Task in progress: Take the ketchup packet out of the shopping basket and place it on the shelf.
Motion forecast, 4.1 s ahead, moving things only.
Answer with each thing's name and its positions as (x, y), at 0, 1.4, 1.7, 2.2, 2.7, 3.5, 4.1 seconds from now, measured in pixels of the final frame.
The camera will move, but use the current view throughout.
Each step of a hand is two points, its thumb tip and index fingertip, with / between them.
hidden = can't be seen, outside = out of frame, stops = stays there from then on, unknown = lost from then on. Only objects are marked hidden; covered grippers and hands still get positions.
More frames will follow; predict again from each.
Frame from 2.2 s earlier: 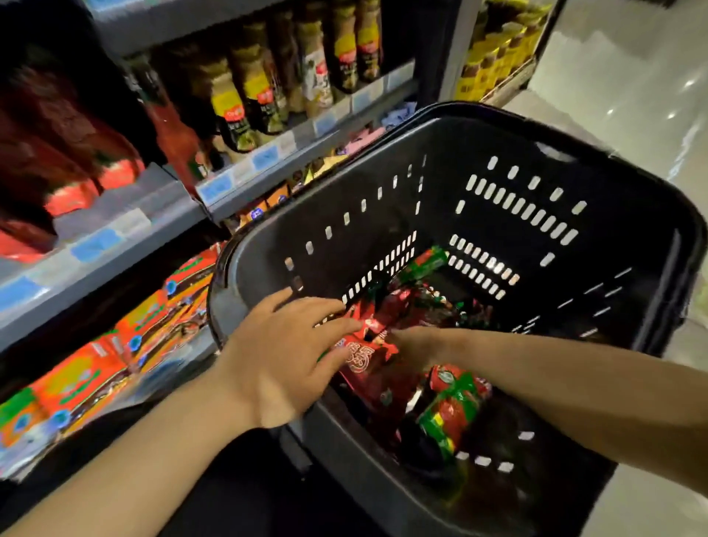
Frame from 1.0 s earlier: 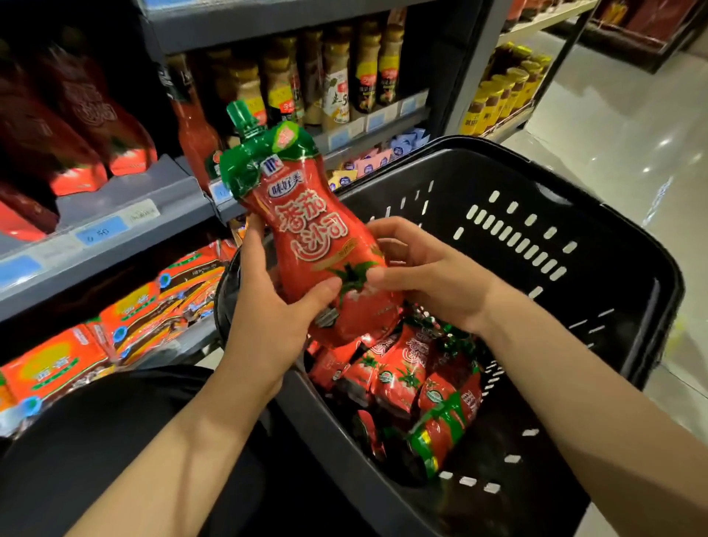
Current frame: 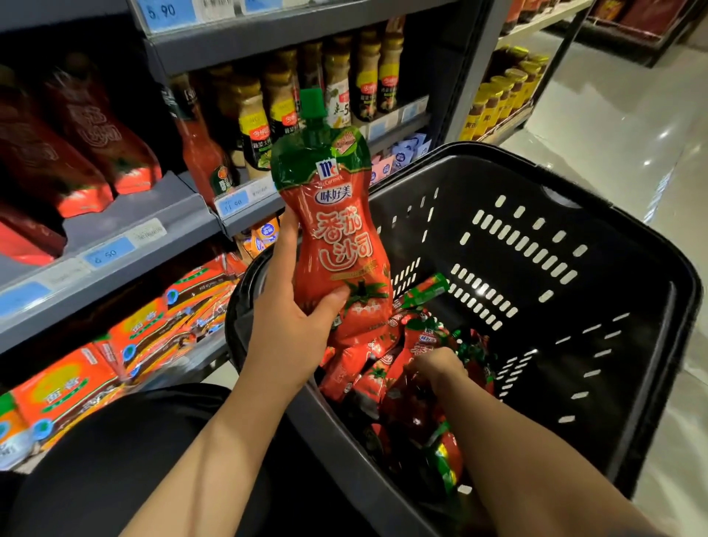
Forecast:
red McCormick ketchup pouch: (334, 227) (226, 237) (246, 223) (247, 226) (127, 254) outside hidden
red McCormick ketchup pouch: (412, 382) (277, 237) (298, 232) (301, 229) (193, 245) outside outside
red McCormick ketchup pouch: hidden hidden hidden (404, 393) (427, 355) hidden outside
left hand: (345, 284)/(297, 199) (296, 273)/(204, 202) (310, 268)/(242, 211) (312, 257)/(245, 212) (215, 280)/(120, 224) outside outside
right hand: (399, 371)/(416, 378) (372, 246)/(376, 253) (363, 356)/(400, 363) (394, 367)/(425, 348) (412, 301)/(445, 199) (46, 223)/(69, 191) (80, 225)/(82, 188)

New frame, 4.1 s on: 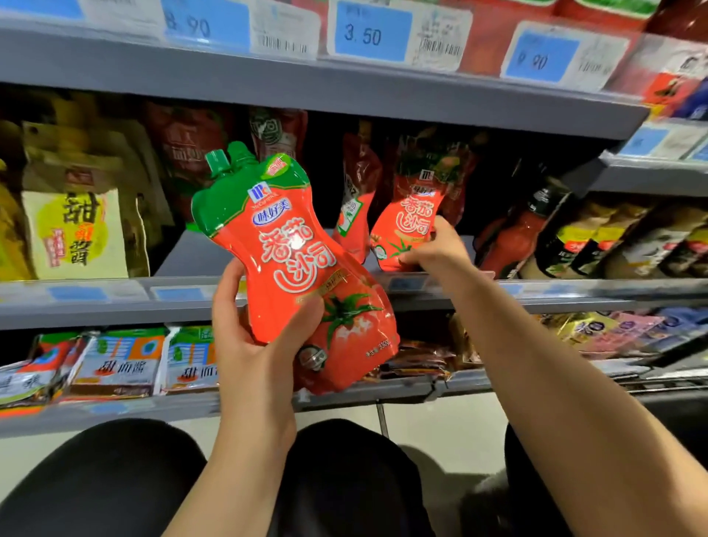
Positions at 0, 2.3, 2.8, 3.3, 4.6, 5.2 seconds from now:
red McCormick ketchup pouch: hidden hidden (355, 279) (320, 284) (339, 264) (469, 253)
red McCormick ketchup pouch: (301, 271) (362, 258) (430, 302) (467, 245) (445, 187) (463, 169)
red McCormick ketchup pouch: (413, 210) (401, 178) stops
left hand: (326, 298)/(254, 248) (360, 291)/(300, 237) (426, 334)/(350, 241) (319, 296)/(303, 263) (335, 284)/(318, 244) (422, 281)/(431, 222)
right hand: (398, 253)/(413, 225) (435, 197)/(428, 213) (418, 305)/(413, 286) (455, 251)/(455, 238) (445, 229)/(466, 219) (452, 271)/(456, 245)

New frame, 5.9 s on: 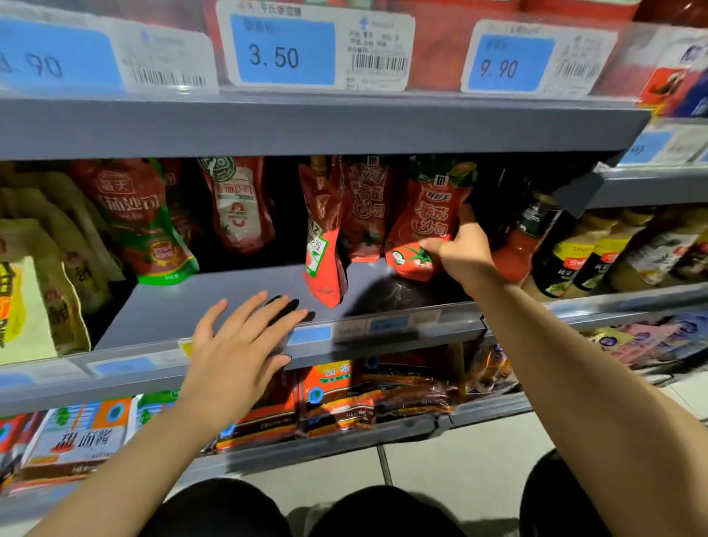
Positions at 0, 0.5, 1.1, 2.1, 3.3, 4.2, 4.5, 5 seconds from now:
left hand: (285, 356)/(298, 313) (428, 375)/(444, 305) outside outside outside outside outside outside
right hand: (419, 243)/(439, 223) (532, 378)/(543, 344) outside outside outside outside outside outside

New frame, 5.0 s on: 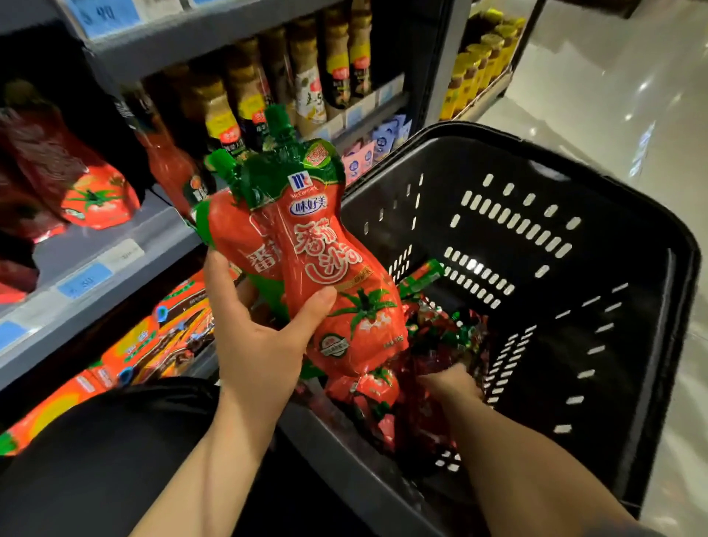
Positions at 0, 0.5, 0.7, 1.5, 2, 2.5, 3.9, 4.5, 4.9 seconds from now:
red and green Haday ketchup pouch: (249, 249) (252, 252) (211, 260) hidden outside outside outside outside outside
red McCormick ketchup pouch: (329, 255) (333, 261) (311, 253) outside outside outside outside outside (2, 354)
red McCormick ketchup pouch: hidden (431, 364) (406, 318) (83, 249) outside outside outside stops
left hand: (332, 286)/(253, 226) (335, 287)/(256, 230) (329, 285)/(232, 229) unknown
right hand: (415, 371)/(452, 374) (435, 342)/(467, 318) (404, 304)/(438, 266) (78, 241)/(82, 216) (11, 206)/(17, 184) (14, 192)/(39, 181) outside outside outside

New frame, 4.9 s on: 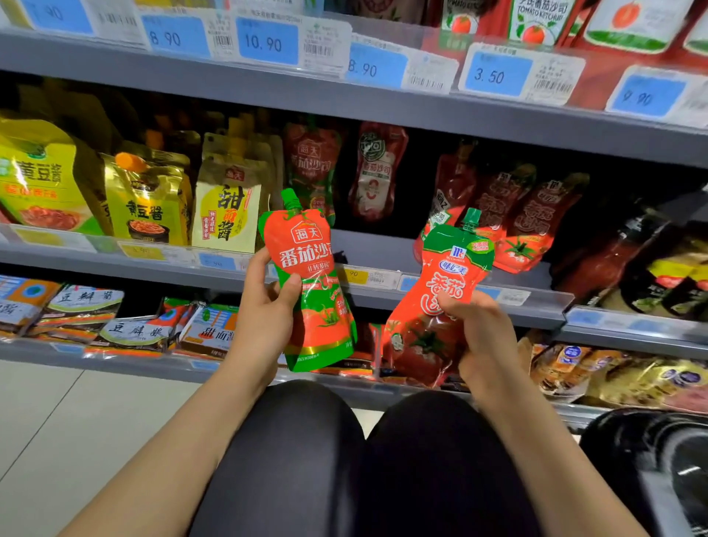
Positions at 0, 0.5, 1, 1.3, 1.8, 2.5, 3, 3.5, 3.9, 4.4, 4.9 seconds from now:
red and green Haday ketchup pouch: (309, 286) (333, 290) (383, 276) (403, 277) (392, 281) (377, 272) (313, 211) (306, 187) (306, 192) (306, 192) hidden
red McCormick ketchup pouch: (439, 304) (473, 312) (549, 239) (535, 227) (534, 235) (528, 230) stops
left hand: (296, 272)/(286, 244) (320, 273)/(313, 242) (370, 264)/(373, 233) (390, 265)/(392, 234) (378, 270)/(380, 241) (360, 261)/(360, 231) (279, 242)/(271, 214) (274, 284)/(253, 248) (294, 270)/(270, 239) (687, 356)/(665, 314) outside
right hand: (432, 298)/(434, 295) (473, 299)/(472, 300) (565, 222)/(562, 217) (540, 222)/(547, 216) (523, 263)/(557, 232) (473, 245)/(482, 228) (308, 221)/(326, 198) (302, 201)/(313, 210) (337, 221)/(367, 198) outside outside

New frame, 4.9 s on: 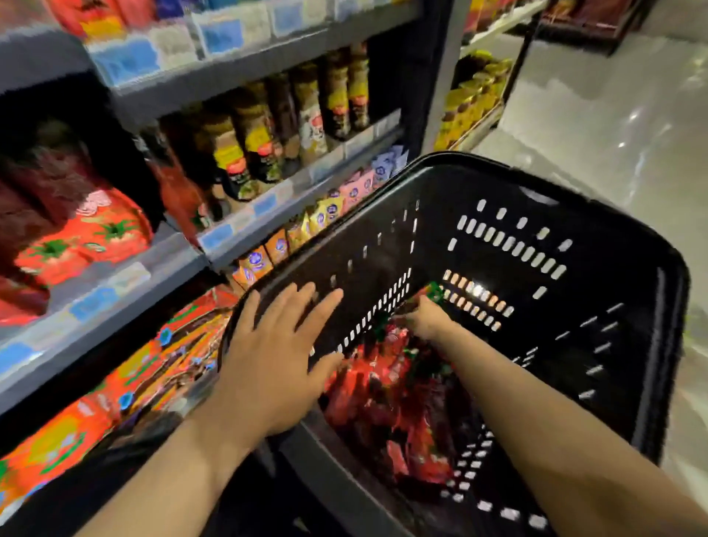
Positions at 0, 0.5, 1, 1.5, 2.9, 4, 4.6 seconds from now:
red McCormick ketchup pouch: hidden (351, 380) (380, 327) (317, 264) (304, 283) (273, 260) (308, 278)
red McCormick ketchup pouch: hidden hidden hidden hidden (403, 255) (314, 244) (344, 247)
red McCormick ketchup pouch: (429, 437) (429, 437) (429, 437) (429, 437) (429, 437) (429, 437) (432, 387)
left hand: (341, 355)/(333, 299) (321, 338)/(319, 298) (342, 321)/(338, 276) (332, 284)/(314, 253) (294, 272)/(272, 238) (337, 284)/(277, 227) (362, 280)/(311, 233)
right hand: (389, 322)/(394, 317) (351, 340)/(381, 345) (380, 308)/(378, 306) (346, 265)/(335, 235) (416, 324)/(435, 235) (419, 412)/(442, 408) (436, 400)/(446, 394)

